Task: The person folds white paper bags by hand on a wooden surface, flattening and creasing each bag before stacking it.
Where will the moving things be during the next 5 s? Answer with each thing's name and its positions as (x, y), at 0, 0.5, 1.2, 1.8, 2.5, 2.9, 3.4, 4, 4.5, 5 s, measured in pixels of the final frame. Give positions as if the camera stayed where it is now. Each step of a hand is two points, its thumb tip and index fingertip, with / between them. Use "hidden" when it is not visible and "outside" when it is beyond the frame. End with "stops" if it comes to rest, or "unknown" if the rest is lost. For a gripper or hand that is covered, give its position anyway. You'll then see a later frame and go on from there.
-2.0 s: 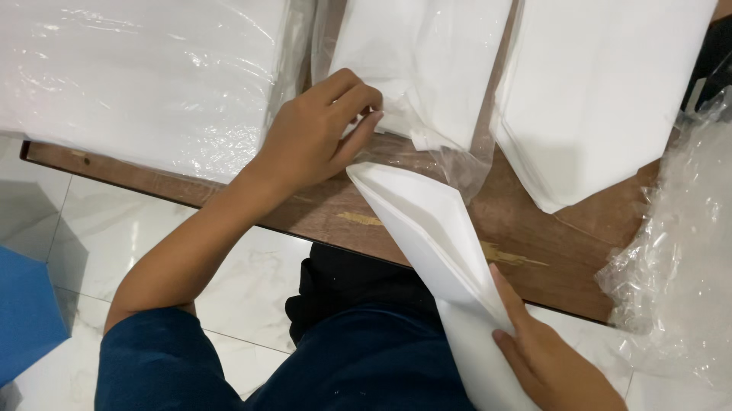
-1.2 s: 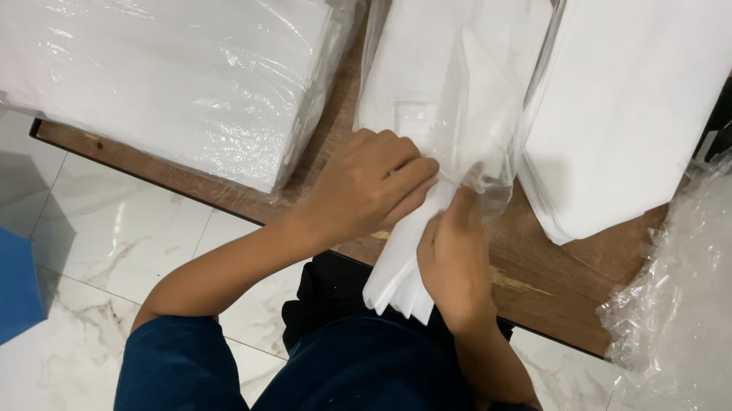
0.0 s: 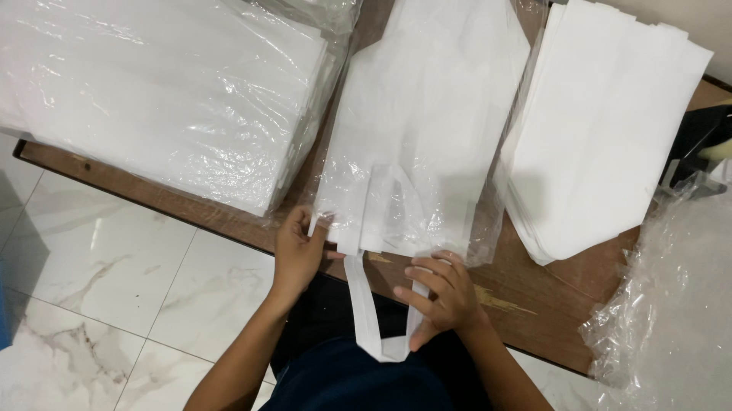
white bag with handles: (414, 143) (421, 157) (432, 140) (447, 125) stops
white bag with handles: (600, 128) (600, 128) (600, 128) (600, 128) (600, 128) (571, 241) (532, 209) (457, 238) (454, 238) (471, 249)
clear plastic sleeve: (423, 126) (420, 140) (431, 130) (456, 154) stops
left hand: (329, 215)/(327, 222) (361, 234)/(369, 215) (364, 208)/(368, 202) (409, 257)/(414, 224) (483, 283)/(498, 241) (532, 312)/(583, 317) (413, 209)/(407, 181) (470, 263)/(485, 226) (425, 239)/(413, 189) (382, 218)/(384, 169)
right hand: (412, 353)/(400, 290) (404, 288)/(408, 282) (389, 256)/(376, 242) (406, 316)/(397, 295) (537, 275)/(536, 261) (547, 333)/(570, 343) (665, 341)/outside (466, 266)/(493, 231) (512, 276)/(541, 245) (553, 285)/(583, 259)

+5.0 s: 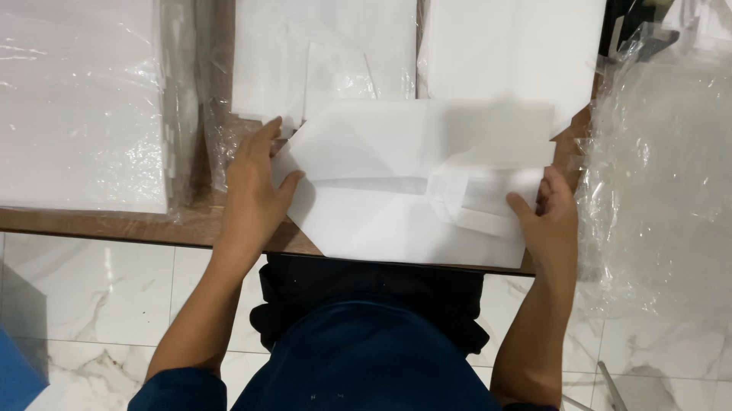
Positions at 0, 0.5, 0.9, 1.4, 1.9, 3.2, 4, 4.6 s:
white bag with handles: (417, 183) (429, 220) (435, 224) (411, 221) (407, 219) (425, 218) (411, 317) (410, 337)
left hand: (295, 176)/(276, 122) (332, 198)/(351, 175) (393, 269)/(369, 222) (366, 239)/(367, 193) (362, 239)/(357, 184) (361, 231)/(371, 206) (306, 149)/(303, 140) (313, 165)/(307, 178)
right hand: (503, 197)/(530, 161) (514, 224)/(516, 225) (626, 226)/(568, 192) (395, 227)/(416, 183) (478, 213)/(530, 183) (482, 233)/(465, 215) (460, 343)/(435, 301) (445, 358)/(421, 318)

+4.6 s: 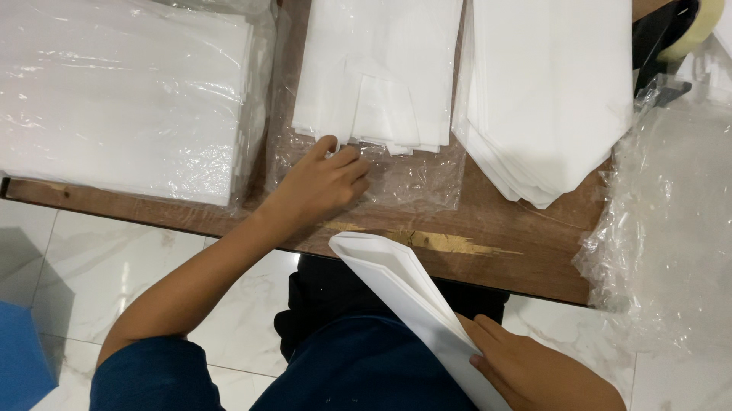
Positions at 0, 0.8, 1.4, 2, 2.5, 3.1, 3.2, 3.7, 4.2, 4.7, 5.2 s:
white bag with handles: (440, 331) (392, 167) (384, 147) (380, 57) (387, 34) (391, 26) stops
white bag with handles: (547, 80) (547, 80) (547, 80) (547, 80) (547, 80) (547, 80) (547, 80) (590, 53) hidden (495, 182) (461, 185)
clear plastic sleeve: (372, 89) (390, 68) (391, 53) stops
left hand: (359, 173)/(353, 184) (378, 162)/(379, 160) (391, 288)/(390, 253) (394, 200)/(404, 152) (399, 153)/(403, 110) (387, 144)/(393, 112) (391, 198)/(399, 153) (457, 244)/(479, 210) (467, 253)/(499, 214) (357, 181)/(351, 160) (428, 226)/(447, 202)
right hand: (471, 361)/(448, 323) (373, 203)/(389, 170) (417, 178)/(432, 148) (389, 210)/(418, 167) (383, 212)/(397, 188) (417, 237)/(401, 218) (509, 202)/(502, 172) (551, 209)/(534, 197) (603, 254)/(691, 261) (634, 241)/(720, 235) (459, 210)/(458, 188)

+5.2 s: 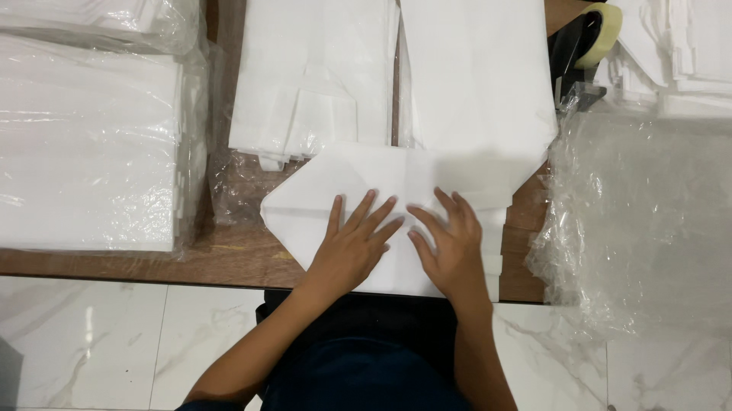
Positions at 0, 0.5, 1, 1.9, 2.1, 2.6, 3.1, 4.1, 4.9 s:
white bag with handles: (395, 217) (388, 217) (399, 222) (395, 246) (393, 253) (397, 256) (394, 252) (394, 257) (388, 271)
left hand: (385, 247)/(401, 221) (347, 232)/(317, 184) (325, 211)/(321, 160) (369, 279)/(394, 244) (371, 300)/(396, 257) (389, 294)/(392, 264) (374, 255)/(345, 203) (369, 292)/(386, 239) (353, 280)/(360, 274)
right hand: (412, 229)/(410, 207) (418, 236)/(420, 206) (454, 211)/(479, 146) (470, 276)/(469, 267) (449, 292)/(464, 279) (401, 267)/(419, 232) (414, 264)/(441, 221) (413, 283)/(426, 228) (448, 287)/(437, 264)

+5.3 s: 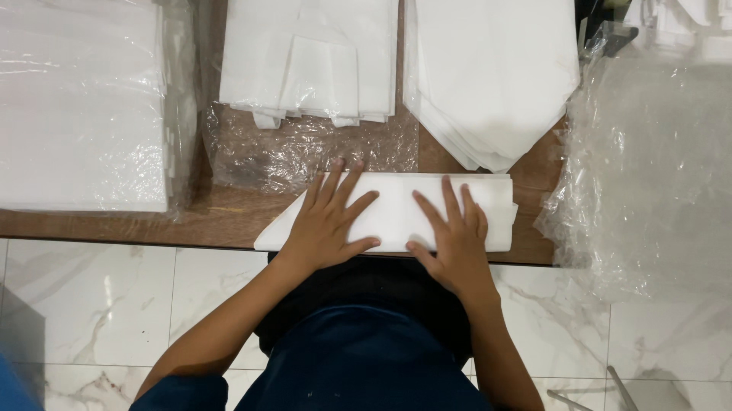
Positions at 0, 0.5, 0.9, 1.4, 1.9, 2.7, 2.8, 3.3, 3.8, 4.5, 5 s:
white bag with handles: (391, 212) (394, 220) (395, 229) (394, 230) (390, 261) (375, 263) (360, 259) (322, 169) (299, 106) (304, 29) outside
clear plastic sleeve: (312, 71) (312, 71) (312, 71) (312, 71) (312, 71) (302, 54) (302, 49) (306, 29) (302, 27) (309, 38) (309, 38)
left hand: (384, 244)/(374, 195) (374, 249)/(377, 179) (355, 244)/(365, 207) (363, 221)/(361, 179) (327, 206)/(329, 189) (274, 119)/(275, 120) (278, 119)/(279, 120) (286, 140)/(288, 135) (288, 162)/(298, 151) (309, 215)/(303, 210) (302, 197)/(306, 160)
right hand: (404, 241)/(415, 196) (422, 232)/(431, 175) (440, 253)/(444, 245) (408, 236)/(423, 187) (430, 284)/(423, 254) (390, 294)/(368, 246) (370, 277)/(340, 229) (324, 148)/(351, 104) (338, 160)/(338, 125) (321, 185)/(286, 154) (336, 214)/(313, 170)

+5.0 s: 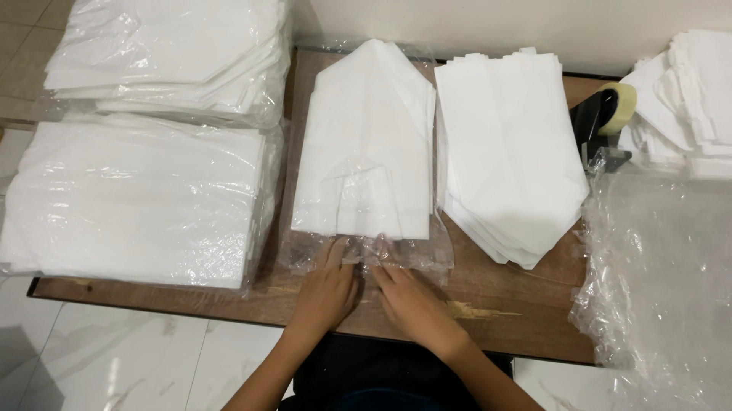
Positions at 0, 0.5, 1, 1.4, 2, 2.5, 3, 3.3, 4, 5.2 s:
white bag with handles: (510, 154) (510, 154) (510, 154) (516, 152) (535, 222) (457, 205) (462, 267) (441, 270) (443, 269) (437, 276)
left hand: (352, 282)/(357, 251) (385, 266)/(376, 235) (391, 278)/(364, 276) (469, 342)/(474, 313) (473, 282)/(519, 266) (361, 239)/(349, 227) (397, 264)/(388, 229) (438, 301)/(448, 267) (411, 273)/(399, 233) (401, 277)/(379, 229)
right hand: (383, 298)/(366, 259) (524, 251)/(526, 223) (519, 251)/(520, 235) (506, 253)/(511, 240) (551, 290)/(633, 307) (610, 283)/(644, 280) (513, 304)/(509, 267) (489, 337)/(475, 280) (451, 285)/(460, 253) (489, 266)/(492, 247)

